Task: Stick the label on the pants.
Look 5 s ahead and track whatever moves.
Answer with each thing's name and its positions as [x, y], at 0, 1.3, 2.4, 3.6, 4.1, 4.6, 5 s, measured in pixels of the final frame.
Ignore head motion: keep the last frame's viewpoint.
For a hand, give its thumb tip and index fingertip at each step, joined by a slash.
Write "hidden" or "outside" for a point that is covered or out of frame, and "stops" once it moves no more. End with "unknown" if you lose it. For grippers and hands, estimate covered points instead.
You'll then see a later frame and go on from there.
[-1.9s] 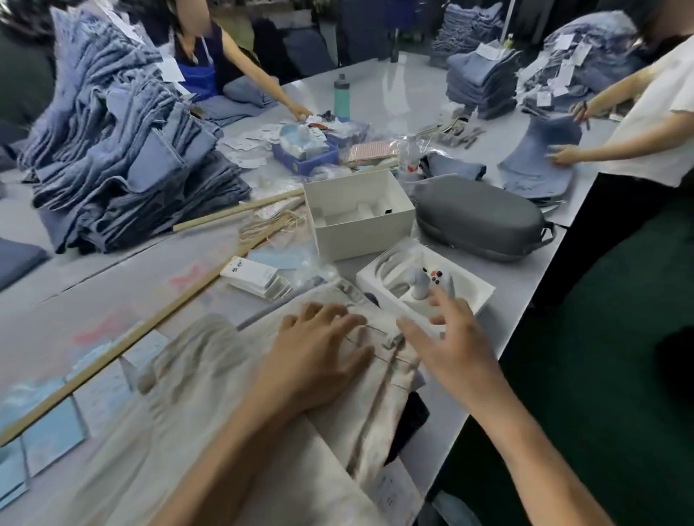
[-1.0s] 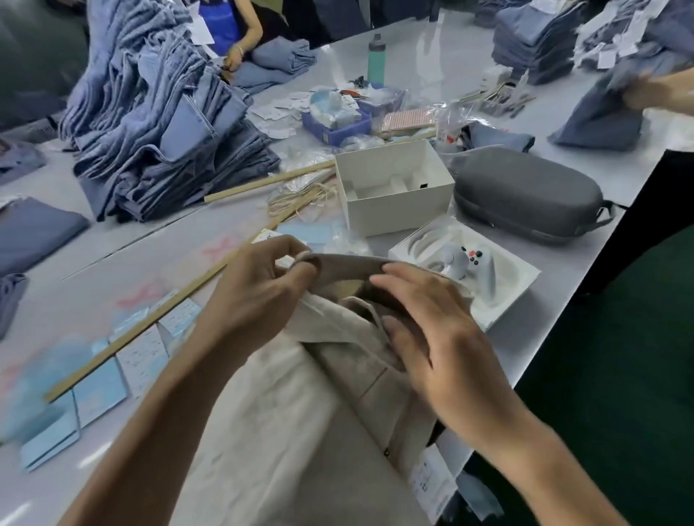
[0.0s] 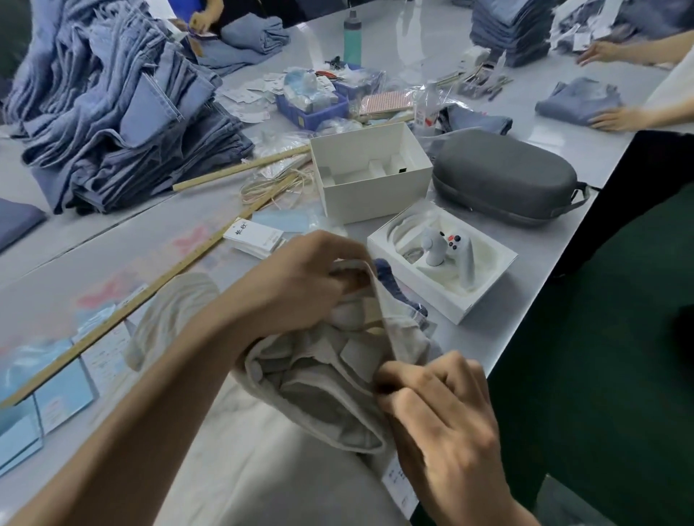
beige pants: [287, 439] [283, 451] [292, 452] hidden hidden [62, 426] [62, 426]
left hand: [365, 279]/[376, 285] [379, 330]/[394, 307] [367, 317]/[382, 317] unknown
right hand: [382, 381]/[385, 402] [377, 330]/[378, 333] [393, 324]/[394, 324] unknown

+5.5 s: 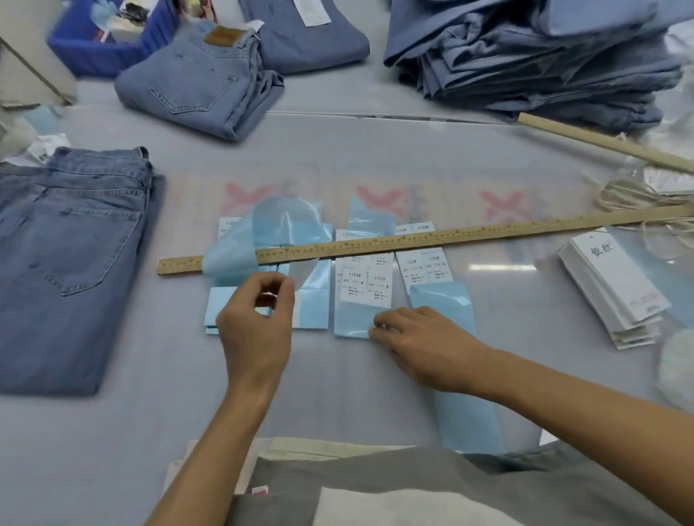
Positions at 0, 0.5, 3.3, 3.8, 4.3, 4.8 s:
small white sticker label: [267, 297] [519, 323] hidden hidden hidden hidden
white hang tag with black characters: [619, 273] [619, 273] outside outside outside outside
left hand: [288, 277]/[293, 283] [429, 384]/[486, 353] unknown
right hand: [391, 345]/[370, 327] outside/[615, 402] unknown

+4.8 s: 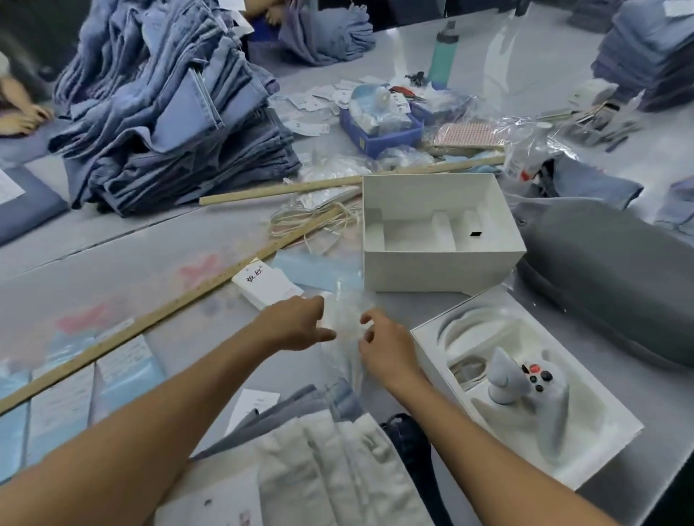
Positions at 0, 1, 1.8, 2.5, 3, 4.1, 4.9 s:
white tag string: hidden hidden [349, 299] [373, 295] [377, 252] [452, 316] [302, 367]
white tag string: hidden hidden hidden hidden [352, 315] [427, 421] [427, 421]
small clear bag of strings: [345, 322] [345, 326] [358, 338] [345, 333] stops
left hand: [337, 330]/[317, 320] [327, 315]/[331, 334] [352, 316]/[348, 300] [336, 245]/[357, 253] [371, 336]/[372, 325] [426, 317]/[449, 344] [261, 418]/[285, 409]
right hand: [367, 340]/[361, 321] [354, 319]/[358, 317] [351, 293]/[347, 298] [360, 268]/[352, 266] [364, 262]/[348, 259] [461, 300]/[462, 293] [329, 342]/[324, 334]

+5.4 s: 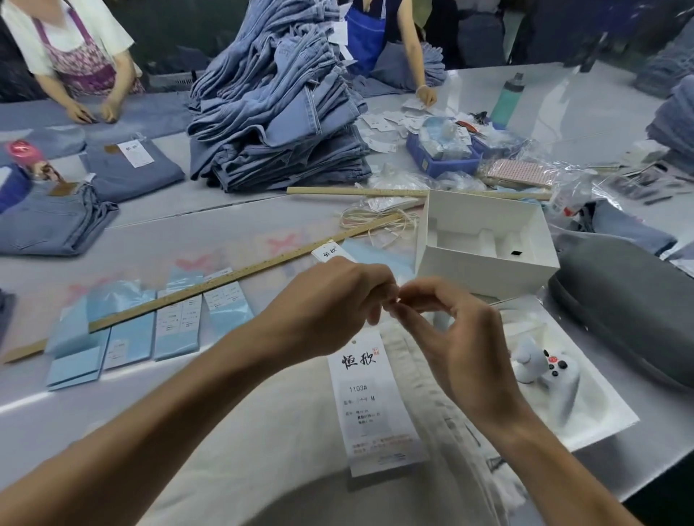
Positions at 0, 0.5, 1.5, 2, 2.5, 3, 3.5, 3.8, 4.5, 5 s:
beige pants: [293, 450] [293, 450] [293, 450] [293, 450] [293, 450] [324, 446] [364, 461] [335, 439] [345, 465] [370, 478]
small white sticker label: [363, 405] [363, 405] [381, 401] [386, 393] hidden hidden hidden hidden hidden hidden
white hang tag with black characters: [372, 399] [372, 399] [386, 405] [390, 403] [524, 335] outside hidden hidden hidden hidden
white tag string: [393, 298] [374, 299] [380, 332] [383, 336] [459, 275] [591, 429] [536, 468] [525, 465] [519, 443] [515, 410]
left hand: [389, 283]/[379, 310] [364, 298]/[357, 324] [342, 331]/[354, 333] [354, 336]/[357, 336] [453, 271]/[452, 272] [511, 462]/[479, 438] [508, 422]/[502, 441] [512, 435]/[496, 445] [495, 426]/[505, 430] [503, 384]/[492, 388]
right hand: [391, 306]/[395, 294] [374, 307]/[371, 311] [367, 330]/[368, 337] [363, 333]/[368, 343] [467, 283]/[466, 266] [560, 414]/[554, 413] [505, 446]/[509, 451] [500, 454]/[501, 460] [495, 439]/[500, 440] [522, 443]/[519, 424]

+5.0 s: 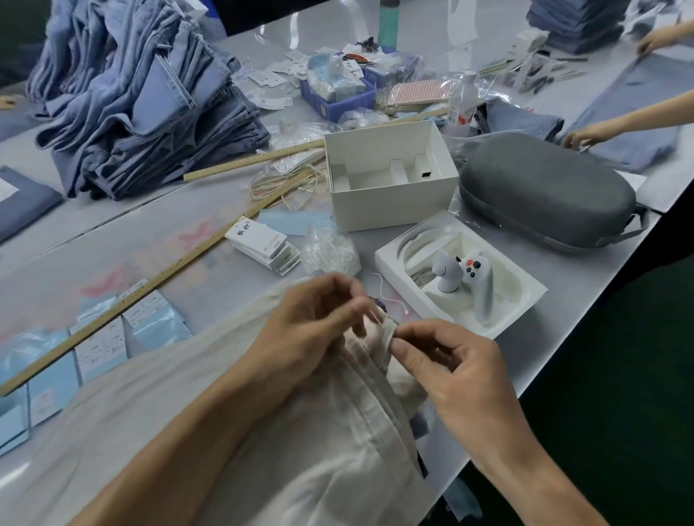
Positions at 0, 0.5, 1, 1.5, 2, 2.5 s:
beige pants: [255, 434] [219, 421] stops
white hang tag with black characters: hidden [417, 355] [421, 378] [425, 403] [422, 399] [421, 399]
white tag string: [385, 322] [337, 304] [350, 319] [408, 313] [402, 312] [402, 317]
left hand: [371, 303]/[366, 310] [261, 242]/[263, 244] [331, 284]/[328, 259] [403, 304]/[381, 277] [390, 305]/[366, 278] [401, 311]/[375, 290]
right hand: [392, 350]/[389, 333] [421, 342]/[416, 315] [399, 327]/[396, 324] [432, 320]/[411, 310] [416, 311]/[410, 304] [415, 322]/[404, 313]

